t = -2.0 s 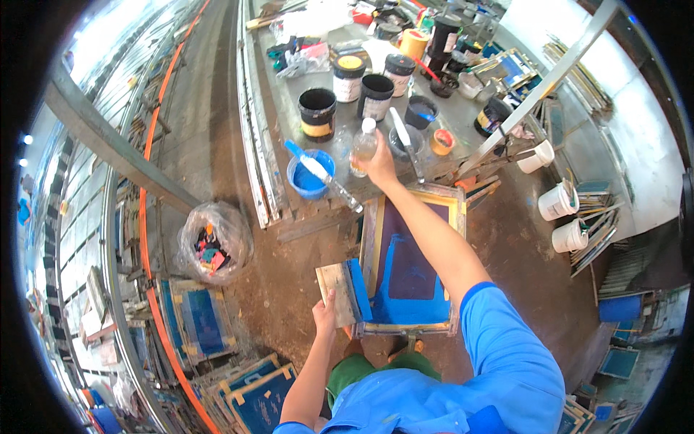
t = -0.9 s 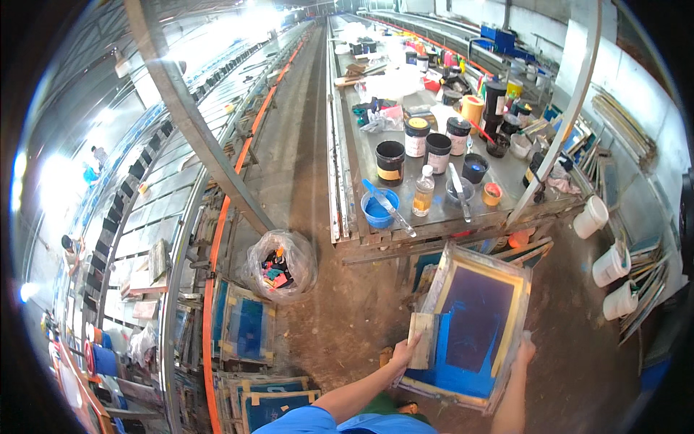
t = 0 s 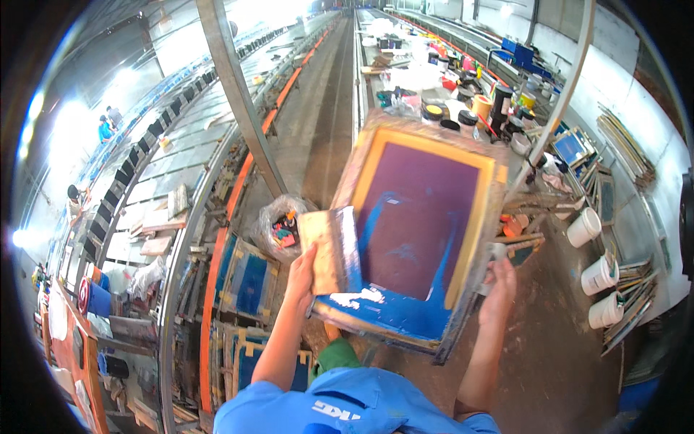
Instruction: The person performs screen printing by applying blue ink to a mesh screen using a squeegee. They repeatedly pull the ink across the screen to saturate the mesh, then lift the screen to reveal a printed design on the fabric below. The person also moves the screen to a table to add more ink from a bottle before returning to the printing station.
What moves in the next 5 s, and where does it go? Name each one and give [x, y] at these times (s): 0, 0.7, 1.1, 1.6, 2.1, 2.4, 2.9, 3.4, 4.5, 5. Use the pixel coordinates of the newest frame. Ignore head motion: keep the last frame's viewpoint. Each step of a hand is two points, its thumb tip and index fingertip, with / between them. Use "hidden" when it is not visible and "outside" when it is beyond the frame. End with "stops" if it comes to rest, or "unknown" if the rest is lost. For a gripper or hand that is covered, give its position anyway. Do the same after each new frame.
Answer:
framed mesh printing screen: [413, 233] [276, 174] [295, 143] [311, 120] [312, 92] [306, 86] [309, 68] [312, 58] [321, 44] [326, 34]
wooden squeegee with blue blade: [330, 252] [228, 213] [251, 174] [273, 145] [282, 111] [279, 102] [287, 83] [294, 71] [306, 53] [308, 39]
left hand: [313, 246]/[325, 249] [215, 211]/[225, 214] [240, 170]/[247, 175] [265, 140]/[271, 148] [275, 108]/[280, 114] [272, 99]/[277, 105] [281, 80]/[285, 85] [289, 68]/[292, 73] [303, 51]/[304, 55] [306, 36]/[306, 40]
right hand: [496, 263]/[501, 257] [337, 181]/[345, 182] [344, 155]/[350, 156] [345, 115]/[352, 118] [343, 88]/[349, 91] [334, 82]/[339, 83] [333, 64]/[332, 65] [331, 52]/[331, 53] [335, 40]/[335, 40] [334, 32]/[335, 33]

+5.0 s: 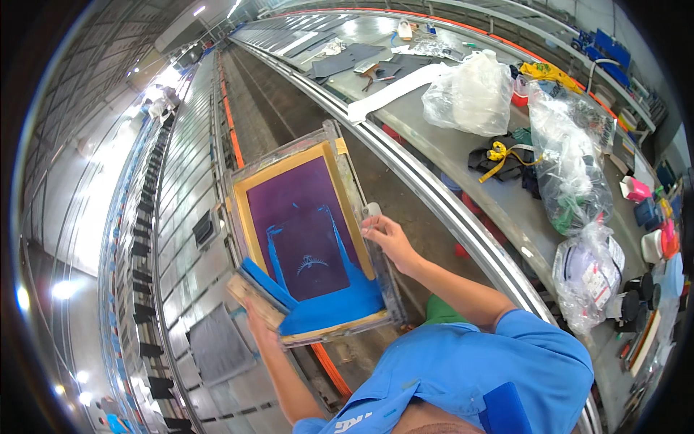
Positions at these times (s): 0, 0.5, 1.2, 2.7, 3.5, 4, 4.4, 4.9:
framed mesh printing screen: [311, 239] [280, 183] [250, 140] [233, 122] [261, 78] [283, 58] [280, 48] [262, 60]
wooden squeegee with blue blade: [260, 294] [228, 231] [219, 187] [203, 137] [238, 83] [263, 58] [266, 54] [244, 70]
left hand: [246, 298]/[255, 295] [214, 228]/[224, 231] [207, 189]/[215, 191] [197, 137]/[200, 143] [233, 79]/[237, 84] [260, 55]/[264, 58] [263, 50]/[266, 55] [240, 67]/[242, 72]
right hand: [364, 232]/[363, 227] [323, 200]/[317, 194] [282, 126]/[273, 125] [263, 78]/[261, 76] [292, 66]/[293, 63] [291, 56]/[293, 60] [283, 50]/[287, 53] [272, 57]/[274, 60]

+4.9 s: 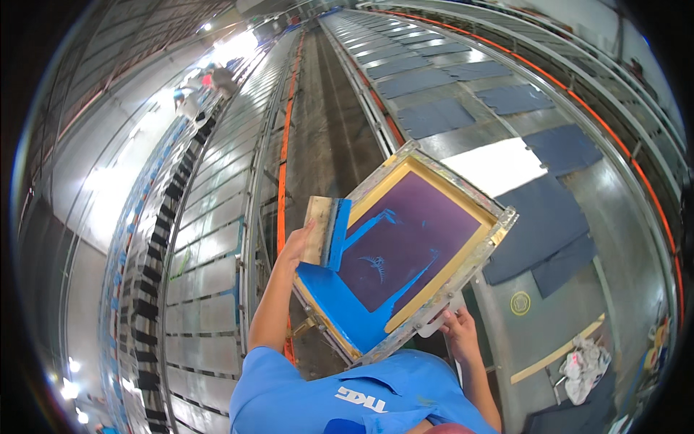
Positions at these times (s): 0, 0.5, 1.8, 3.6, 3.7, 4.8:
framed mesh printing screen: [399, 250] [326, 207] [370, 106] [434, 119] [435, 119] [439, 127]
wooden squeegee with blue blade: [325, 232] [269, 220] [316, 106] [405, 96] [407, 98] [413, 126]
left hand: [314, 221]/[320, 230] [256, 215]/[262, 224] [309, 101]/[311, 103] [401, 95]/[405, 100] [401, 98]/[406, 101] [404, 121]/[414, 122]
right hand: [446, 313]/[444, 303] [373, 230]/[376, 220] [378, 123]/[376, 123] [469, 153]/[472, 167] [469, 152]/[472, 166] [464, 147]/[461, 153]

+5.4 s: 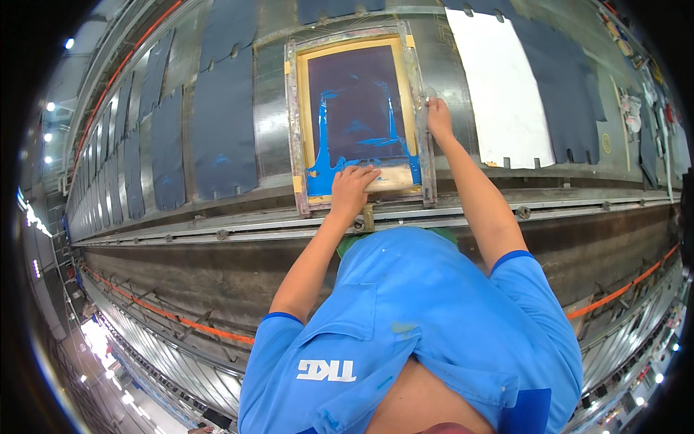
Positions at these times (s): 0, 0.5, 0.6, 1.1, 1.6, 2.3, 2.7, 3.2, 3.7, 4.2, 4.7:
wooden squeegee with blue blade: [382, 177] [360, 199] [360, 202] [348, 205] [312, 156] [319, 149] [312, 154] [304, 161] [354, 161] [376, 183] [388, 184]
left hand: [361, 187]/[375, 169] [341, 212]/[357, 195] [340, 215]/[356, 197] [325, 217]/[339, 199] [308, 174]/[307, 161] [301, 176]/[311, 154] [291, 179]/[309, 160] [289, 188]/[305, 155] [340, 176]/[343, 160] [357, 190]/[372, 175] [365, 187]/[381, 174]

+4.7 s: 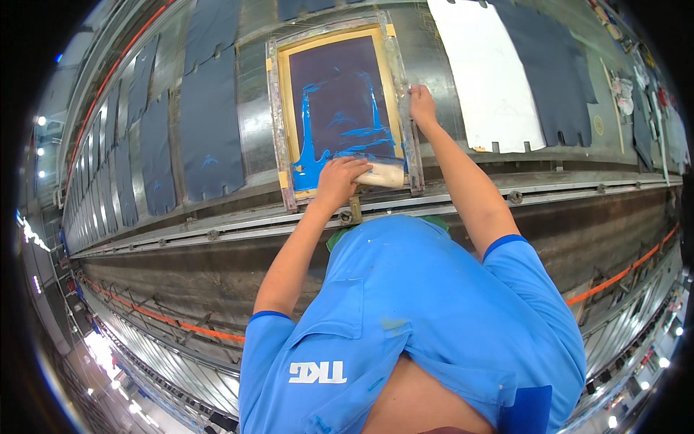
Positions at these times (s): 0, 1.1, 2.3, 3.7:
wooden squeegee with blue blade: [375, 174] [377, 139] [358, 147] [366, 143]
left hand: [352, 177]/[368, 164] [381, 151]/[379, 144] [360, 159]/[357, 154] [370, 154]/[364, 147]

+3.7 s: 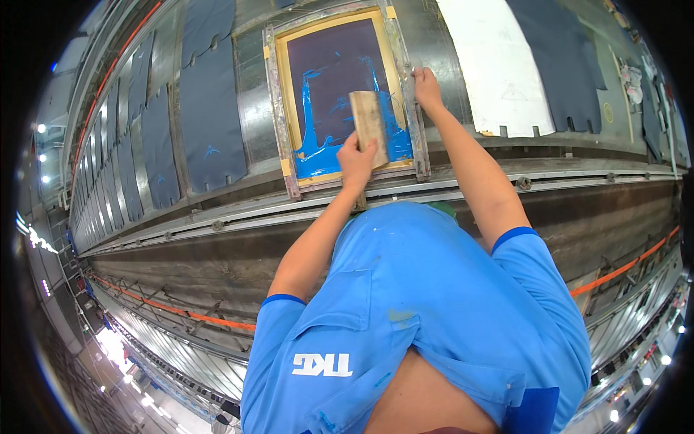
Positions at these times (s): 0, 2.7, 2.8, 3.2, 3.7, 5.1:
wooden squeegee with blue blade: [370, 128] [367, 157] [357, 160] [355, 189] [306, 135] [369, 155]
left hand: [373, 139]/[368, 131] [350, 169]/[363, 153] [341, 171]/[353, 153] [338, 204]/[350, 182] [314, 154]/[303, 139] [349, 170]/[363, 150]

